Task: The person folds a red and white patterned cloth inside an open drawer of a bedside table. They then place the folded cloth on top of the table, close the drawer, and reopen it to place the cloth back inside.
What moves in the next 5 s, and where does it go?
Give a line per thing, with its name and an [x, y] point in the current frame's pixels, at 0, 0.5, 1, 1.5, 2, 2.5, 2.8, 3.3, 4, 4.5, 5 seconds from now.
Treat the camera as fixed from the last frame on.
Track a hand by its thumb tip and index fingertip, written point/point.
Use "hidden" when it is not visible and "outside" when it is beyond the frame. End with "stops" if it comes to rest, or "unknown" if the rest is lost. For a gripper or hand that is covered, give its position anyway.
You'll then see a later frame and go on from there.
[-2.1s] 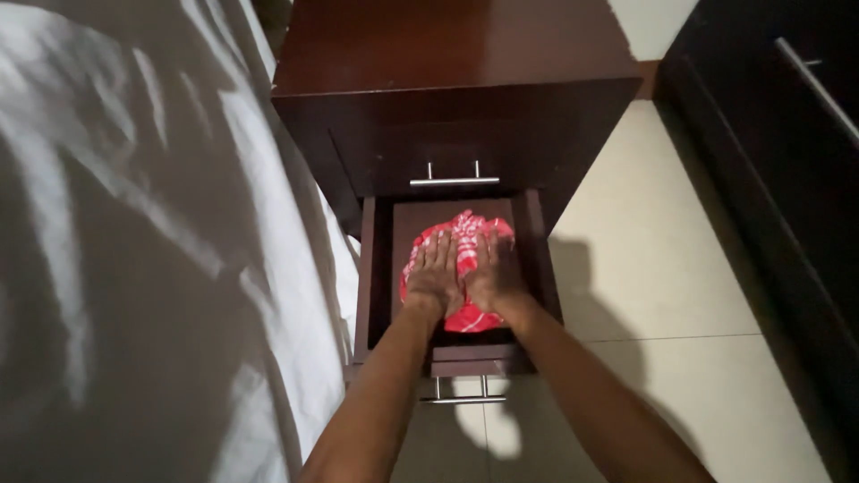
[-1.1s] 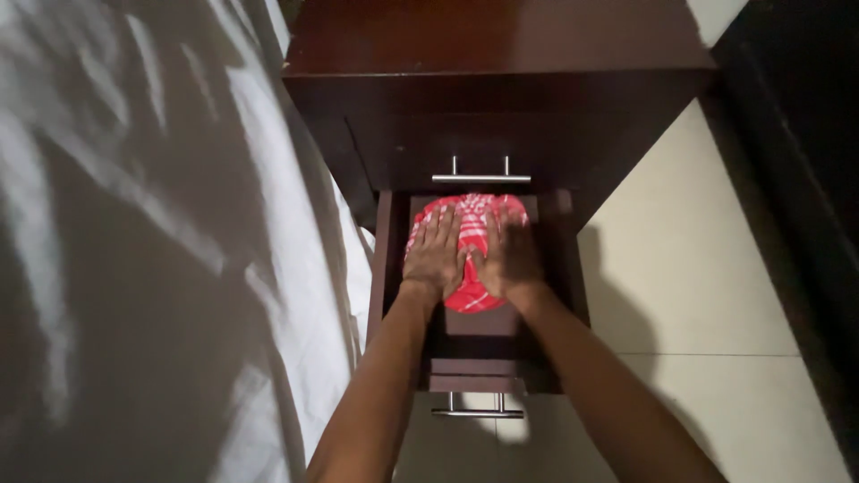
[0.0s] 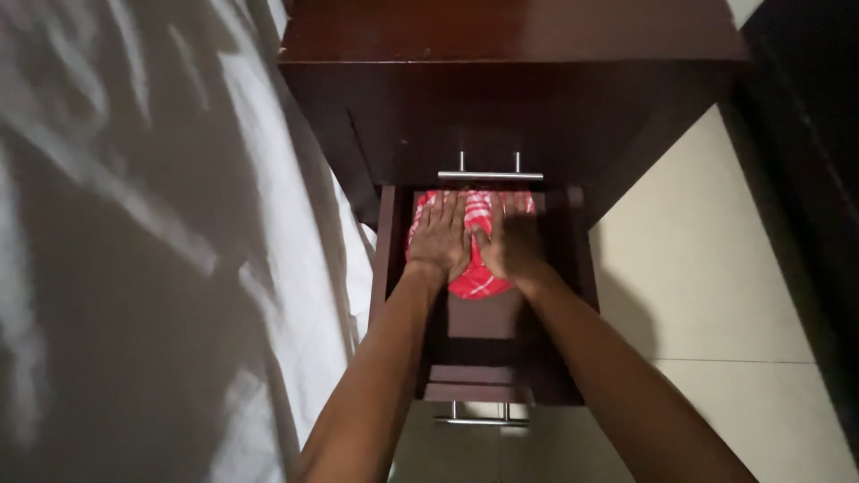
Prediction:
red and white patterned cloth: [472, 240] [472, 240] [484, 277] [481, 246] [466, 233] [465, 266] [491, 279] [485, 267] [469, 237] [473, 263] [472, 274]
left hand: [469, 230]/[459, 194] [469, 232]/[459, 194] [489, 279]/[477, 236] [485, 236]/[473, 201] [464, 222]/[451, 189] [463, 266]/[446, 225] [493, 281]/[479, 238] [486, 268]/[471, 227] [462, 227]/[452, 191] [470, 261]/[456, 222] [469, 274]/[457, 232]
right hand: [475, 231]/[495, 193] [473, 234]/[494, 192] [489, 279]/[512, 234] [486, 238]/[510, 199] [467, 221]/[489, 188] [463, 265]/[479, 225] [494, 281]/[514, 239] [487, 268]/[505, 225] [466, 226]/[493, 190] [472, 262]/[493, 220] [472, 277]/[491, 229]

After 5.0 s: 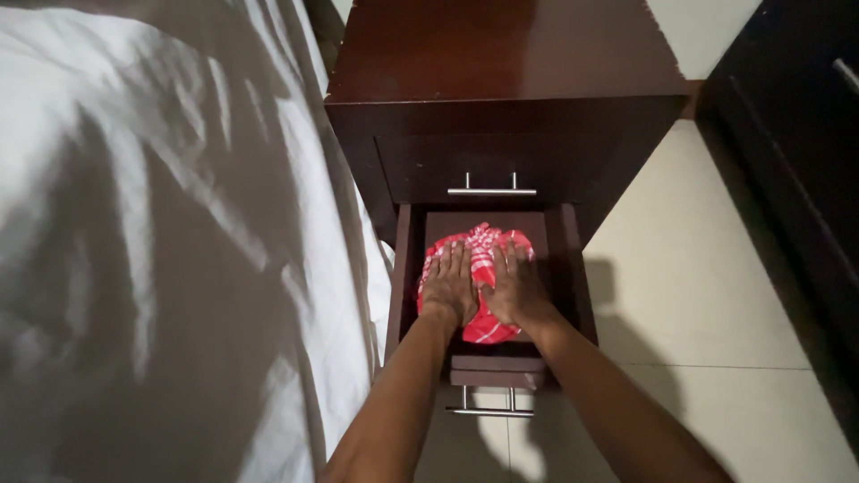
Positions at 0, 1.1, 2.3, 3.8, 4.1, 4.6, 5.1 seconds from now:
red and white patterned cloth: [479, 283] [473, 252] [475, 245] [480, 280] [482, 262] [480, 244] [481, 269]
left hand: [476, 283]/[466, 246] [467, 246]/[455, 213] [470, 233]/[456, 202] [480, 280]/[467, 240] [478, 261]/[467, 223] [475, 235]/[463, 202] [480, 268]/[465, 229]
right hand: [479, 285]/[496, 243] [473, 249]/[489, 209] [473, 239]/[494, 200] [485, 286]/[501, 239] [486, 265]/[501, 219] [480, 239]/[501, 199] [481, 271]/[504, 228]

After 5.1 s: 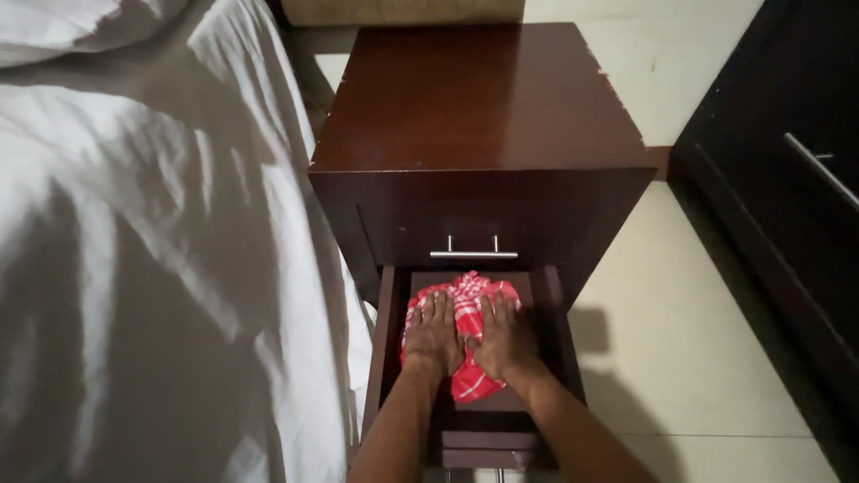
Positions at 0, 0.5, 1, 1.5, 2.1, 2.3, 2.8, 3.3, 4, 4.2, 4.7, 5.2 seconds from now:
red and white patterned cloth: [464, 335] [463, 339] [465, 317] [463, 318] [469, 352] [473, 343] [470, 313] [474, 330] [459, 356] [460, 342] [456, 308] [457, 343]
left hand: [463, 334]/[447, 294] [460, 336]/[449, 297] [458, 308]/[446, 274] [457, 309]/[444, 277] [466, 352]/[454, 309] [469, 340]/[458, 300] [474, 298]/[459, 270] [477, 322]/[461, 288] [456, 354]/[438, 313] [451, 342]/[438, 300] [450, 294]/[433, 265] [457, 336]/[439, 299]
right hand: [464, 337]/[486, 293] [468, 336]/[482, 295] [468, 308]/[483, 273] [465, 309]/[479, 276] [472, 351]/[491, 311] [479, 334]/[494, 298] [478, 298]/[491, 274] [476, 324]/[496, 287] [456, 356]/[470, 313] [459, 339]/[470, 299] [452, 294]/[468, 261] [458, 336]/[471, 300]

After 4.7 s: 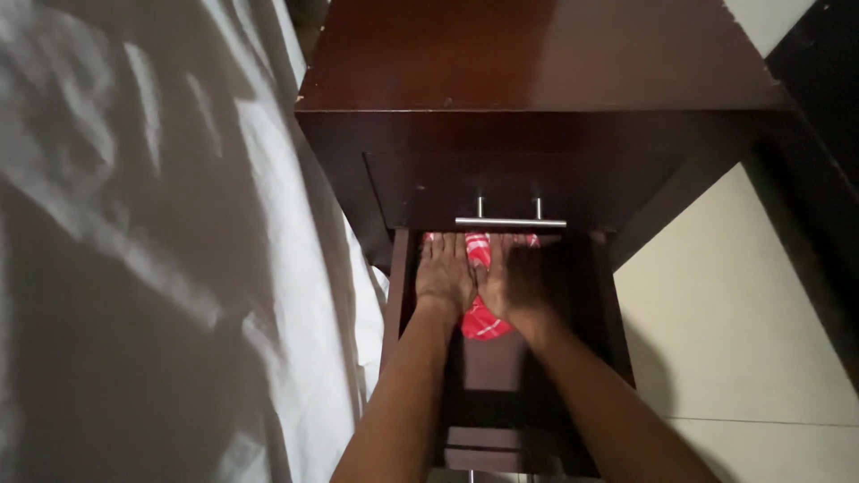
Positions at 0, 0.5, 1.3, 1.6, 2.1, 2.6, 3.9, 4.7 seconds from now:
red and white patterned cloth: [481, 280] [482, 319] [513, 303] [506, 289] [504, 308] [483, 336] [478, 319] [506, 294]
left hand: [475, 264]/[455, 231] [482, 313]/[461, 270] [518, 292]/[499, 252] [512, 275]/[493, 239] [505, 297]/[489, 258] [476, 335]/[463, 289] [479, 315]/[456, 269] [508, 282]/[495, 238]
right hand: [477, 264]/[496, 227] [482, 311]/[498, 271] [517, 294]/[537, 250] [509, 276]/[539, 245] [504, 301]/[525, 257] [482, 334]/[499, 290] [476, 310]/[489, 272] [511, 284]/[530, 237]

